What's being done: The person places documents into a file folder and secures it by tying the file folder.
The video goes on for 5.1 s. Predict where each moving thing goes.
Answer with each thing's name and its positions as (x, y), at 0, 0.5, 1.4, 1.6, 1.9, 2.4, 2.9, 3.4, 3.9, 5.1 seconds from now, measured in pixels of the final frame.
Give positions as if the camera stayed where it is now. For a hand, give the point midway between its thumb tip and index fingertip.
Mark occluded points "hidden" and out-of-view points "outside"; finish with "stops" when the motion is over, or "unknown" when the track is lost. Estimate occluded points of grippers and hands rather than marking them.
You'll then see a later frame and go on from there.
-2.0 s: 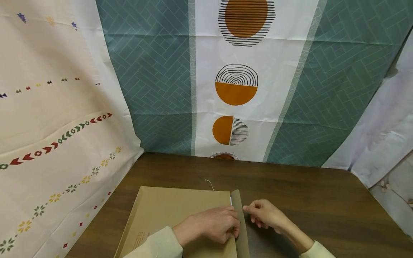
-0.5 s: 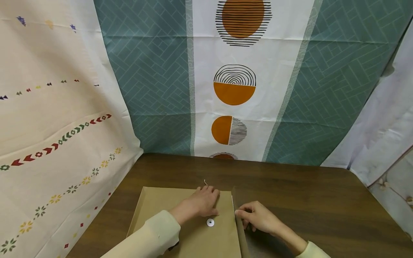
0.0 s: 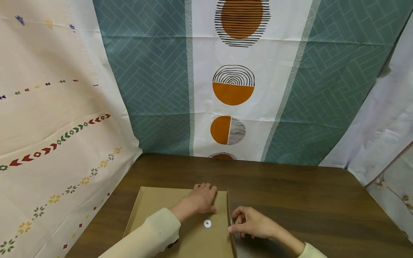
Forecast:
brown string-tie file folder: (183, 226) (184, 226) (197, 233) (200, 234) (201, 234) (205, 229) (207, 228) (221, 229) (226, 229) (231, 226)
left hand: (214, 204) (211, 198) (209, 196) (209, 197) (210, 197) (210, 191) (208, 189) (206, 193) (207, 194) (202, 193)
right hand: (229, 224) (234, 226) (239, 216) (239, 219) (244, 218) (245, 205) (248, 205) (247, 197) (252, 204) (249, 198)

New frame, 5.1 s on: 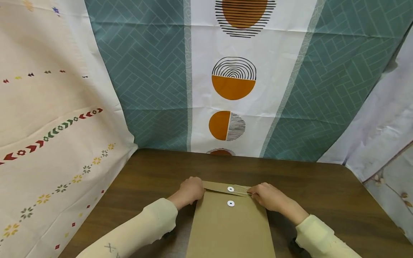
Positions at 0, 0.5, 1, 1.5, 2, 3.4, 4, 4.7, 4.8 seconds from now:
left hand: (200, 191) (219, 192) (213, 192) (213, 189) (216, 192) (222, 203) (223, 202) (218, 200) (217, 198)
right hand: (248, 195) (253, 198) (252, 198) (253, 198) (254, 202) (237, 212) (232, 214) (225, 214) (220, 214)

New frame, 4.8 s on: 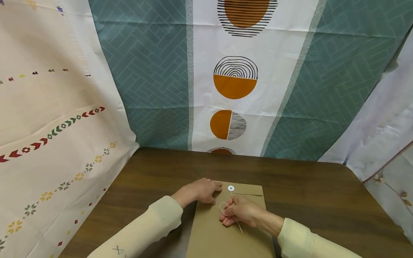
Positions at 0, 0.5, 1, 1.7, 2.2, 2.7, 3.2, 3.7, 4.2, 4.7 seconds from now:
left hand: (218, 197) (213, 189) (213, 188) (214, 192) (221, 200) unknown
right hand: (221, 212) (213, 200) (216, 187) (221, 182) (229, 180) (240, 184) (242, 192) (242, 200) (242, 207) (238, 210)

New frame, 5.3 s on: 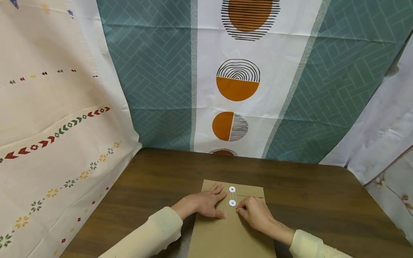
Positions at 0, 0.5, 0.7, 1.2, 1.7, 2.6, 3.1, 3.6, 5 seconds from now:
right hand: (236, 212) (230, 210) (229, 209) (225, 203) (225, 199) (228, 196) (230, 196) (236, 197) (234, 214)

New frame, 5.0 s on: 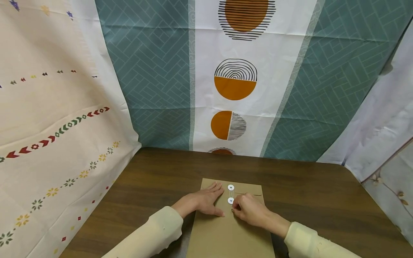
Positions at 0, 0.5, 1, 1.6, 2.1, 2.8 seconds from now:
right hand: (233, 212) (230, 212) (230, 215) (227, 226) (238, 217) (248, 206)

